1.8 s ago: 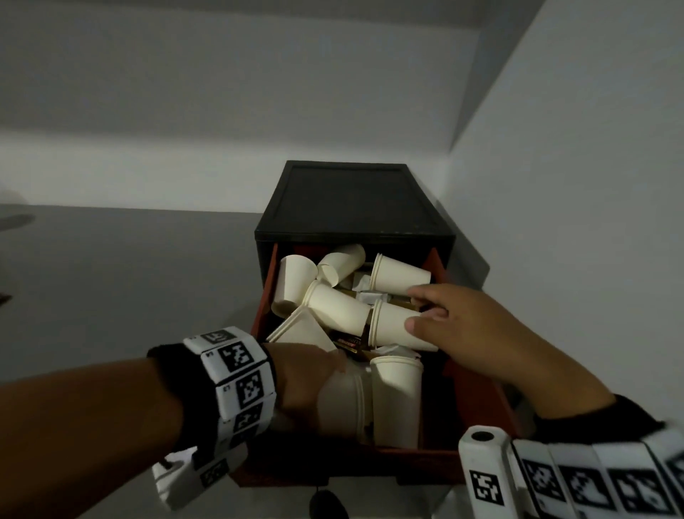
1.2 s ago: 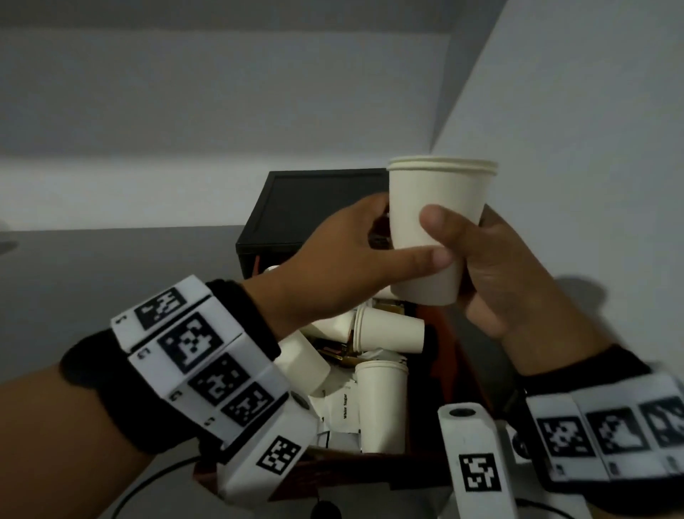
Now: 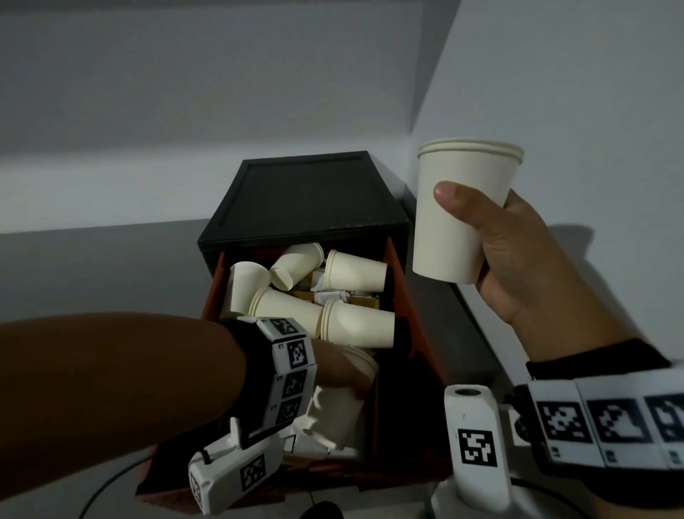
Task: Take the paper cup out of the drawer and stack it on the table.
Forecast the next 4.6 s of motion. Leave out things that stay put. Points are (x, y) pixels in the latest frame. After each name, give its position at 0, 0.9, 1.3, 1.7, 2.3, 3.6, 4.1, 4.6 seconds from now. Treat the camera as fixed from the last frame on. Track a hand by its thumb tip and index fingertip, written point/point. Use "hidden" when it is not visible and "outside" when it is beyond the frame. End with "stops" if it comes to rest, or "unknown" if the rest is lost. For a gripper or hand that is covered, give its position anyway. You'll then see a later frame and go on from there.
white paper cup: (462, 211) (307, 106) (264, 129) (169, 135) (182, 251) hidden hidden hidden
white paper cup: (344, 394) (285, 192) (261, 169) (176, 170) (186, 269) (106, 239) stops
white paper cup: (358, 325) (358, 325) (358, 325) (356, 322) (360, 319) (156, 140) (133, 125) (135, 98)
white paper cup: (286, 311) (286, 311) (286, 311) (286, 311) (286, 311) (286, 311) (270, 311) (252, 210)
left hand: (369, 380)/(350, 375) (312, 212)/(294, 160) (291, 175)/(271, 140) (201, 169)/(177, 150) (202, 277)/(190, 259) (189, 138)/(209, 126) (172, 124)/(190, 106) (154, 77)/(162, 54)
right hand: (440, 195)/(438, 170) (265, 94)/(302, 71) (283, 189)/(323, 163) (340, 326)/(352, 301) (355, 351)/(349, 317) (194, 209)/(215, 157) (283, 334)/(286, 303) (256, 249)/(268, 195)

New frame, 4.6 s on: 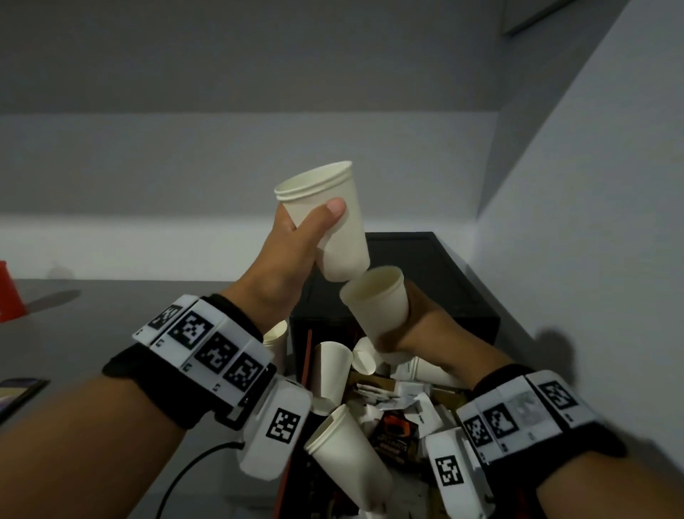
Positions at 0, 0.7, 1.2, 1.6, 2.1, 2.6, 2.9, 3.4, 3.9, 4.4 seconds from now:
white paper cup: (327, 222) (351, 236) (248, 327) (263, 358) (263, 356) hidden hidden hidden hidden hidden
white paper cup: (379, 308) (348, 282) (254, 349) (265, 376) (264, 375) (270, 371) stops
white paper cup: (430, 372) (430, 372) (428, 360) (426, 365) (424, 357) (399, 313) (362, 276) (319, 268) (322, 270) (298, 275)
dented white paper cup: (370, 356) (370, 356) (370, 356) (370, 356) (370, 356) (370, 356) (370, 356) (375, 353) (371, 353) (388, 356)
left hand: (340, 204)/(341, 182) (378, 285)/(370, 252) (273, 364)/(257, 329) (274, 398)/(247, 369) (283, 391)/(272, 360) (258, 316)/(237, 277) (391, 285)/(384, 272) (341, 275)/(331, 250) (341, 279)/(333, 255) (322, 284)/(310, 256)
right hand: (370, 343)/(379, 287) (358, 313)/(363, 261) (421, 370)/(436, 346) (430, 389)/(434, 352) (425, 388)/(428, 346) (380, 320)/(391, 287) (357, 271)/(351, 259) (386, 341)/(391, 348) (361, 331)/(367, 350) (373, 348)/(372, 356)

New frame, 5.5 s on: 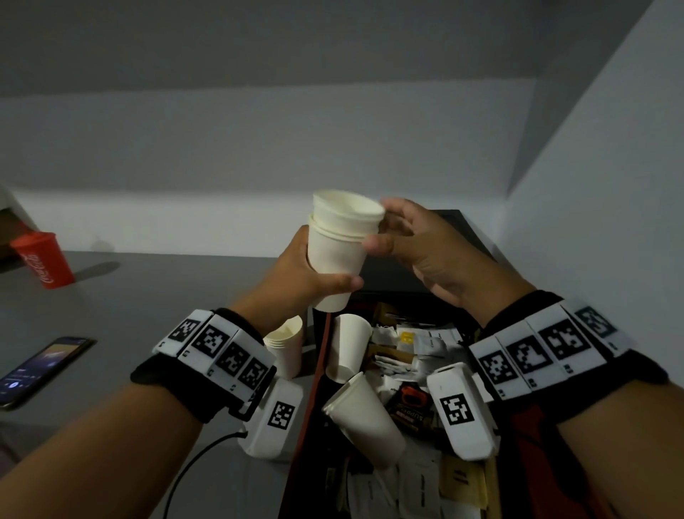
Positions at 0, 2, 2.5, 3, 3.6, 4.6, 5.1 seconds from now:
white paper cup: (337, 262) hidden (263, 375) stops
white paper cup: (364, 421) (464, 242) (499, 259) (513, 272) (509, 177) (204, 269) (224, 341)
white paper cup: (348, 348) (348, 348) (363, 339) (376, 332) (432, 254) (207, 288) (224, 354)
left hand: (365, 280)/(342, 227) (372, 292)/(366, 293) unknown
right hand: (363, 246)/(369, 206) (450, 241)/(447, 216) (487, 260)/(487, 234) (504, 274)/(501, 243) (484, 187)/(510, 149) (432, 347)/(447, 351) (443, 369)/(446, 374)

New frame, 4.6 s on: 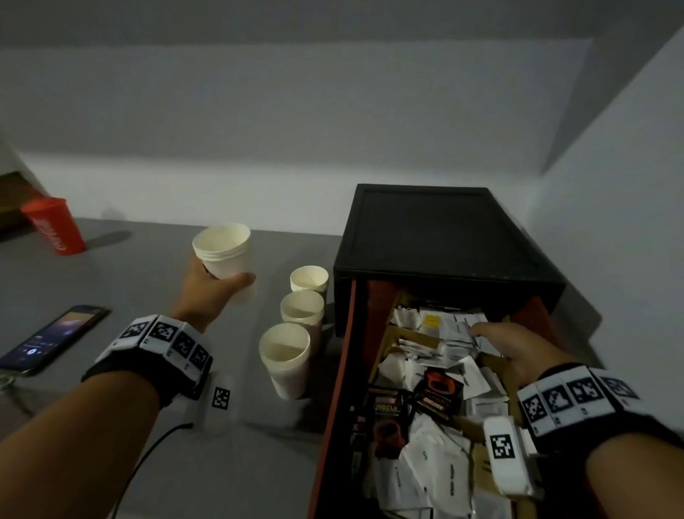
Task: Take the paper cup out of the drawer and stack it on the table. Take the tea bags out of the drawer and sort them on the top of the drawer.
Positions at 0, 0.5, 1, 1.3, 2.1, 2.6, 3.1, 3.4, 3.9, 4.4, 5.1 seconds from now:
white paper cup: (222, 242) (241, 317) (224, 335) (223, 337) hidden hidden hidden hidden hidden hidden hidden
white paper cup: (227, 262) (243, 331) (228, 350) (227, 352) (259, 305) stops
bunch of tea bag sachets: (444, 326) (444, 326) (444, 326) (444, 326) (444, 326) (444, 326) (444, 326) (444, 326) (444, 326) (417, 317) (412, 321)
left hand: (256, 272)/(228, 248) (275, 348)/(254, 322) (253, 369)/(223, 335) (249, 373)/(217, 342) (260, 336)/(235, 330) (258, 306)/(252, 291) (341, 381)/(346, 348) (345, 379)/(349, 349) (411, 298)/(410, 294) (397, 306)/(386, 307) (406, 308)/(395, 313)
right hand: (459, 333)/(472, 337) (471, 356)/(474, 362) (474, 361)/(477, 365) (473, 360)/(475, 363) (468, 357)/(469, 362) (449, 347)/(458, 338) (461, 373)/(461, 357) (439, 351)/(452, 364) (438, 309)/(441, 317) (426, 302)/(432, 318) (419, 315)/(431, 310)

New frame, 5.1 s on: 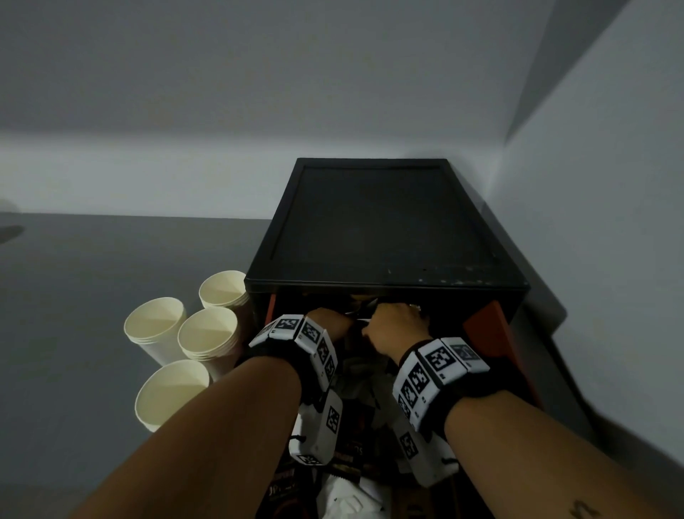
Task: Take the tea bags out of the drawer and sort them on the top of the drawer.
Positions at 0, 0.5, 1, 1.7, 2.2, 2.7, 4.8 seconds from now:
bunch of tea bag sachets: (359, 327) (361, 322) (371, 319) (366, 326) (371, 350) (358, 472) hidden
left hand: (346, 318)/(337, 321) (350, 307)/(341, 318) (345, 304)/(344, 308) (365, 300)/(374, 317) (372, 307)/(382, 334) (359, 460)/(351, 456) (340, 326)/(333, 329)
right hand: (362, 326)/(378, 315) (364, 331)/(372, 326) (356, 325)/(354, 327) (353, 322)/(348, 315) (355, 331)/(350, 327) (350, 482)/(333, 438) (346, 337)/(343, 326)

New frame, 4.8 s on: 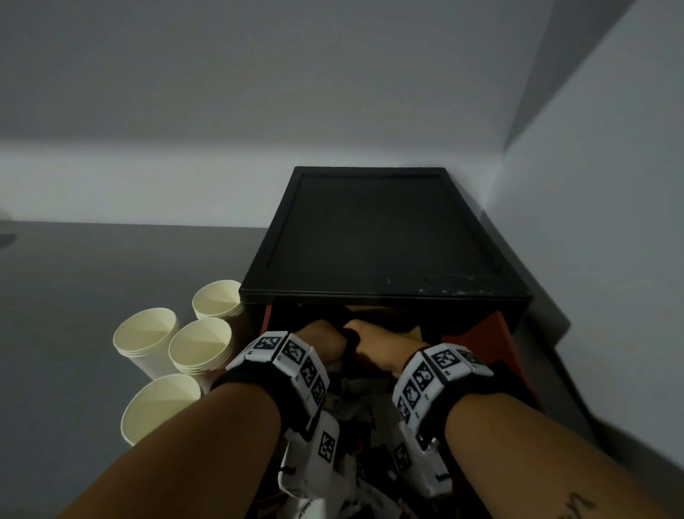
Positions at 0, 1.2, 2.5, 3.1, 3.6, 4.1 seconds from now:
few white sachets: hidden (352, 282) (349, 247) (316, 246) (325, 234) (325, 233)
white labelled sachet: hidden (413, 239) (382, 220) (444, 222) (446, 231) (450, 235)
left hand: (338, 337)/(331, 341) (369, 274)/(359, 250) (347, 215)/(338, 199) (307, 235)/(299, 216) (301, 220)/(304, 205) (330, 238)/(338, 216)
right hand: (344, 349)/(342, 338) (411, 257)/(409, 248) (374, 238)/(376, 217) (446, 223)/(445, 218) (461, 238)/(461, 235) (367, 330)/(358, 319)

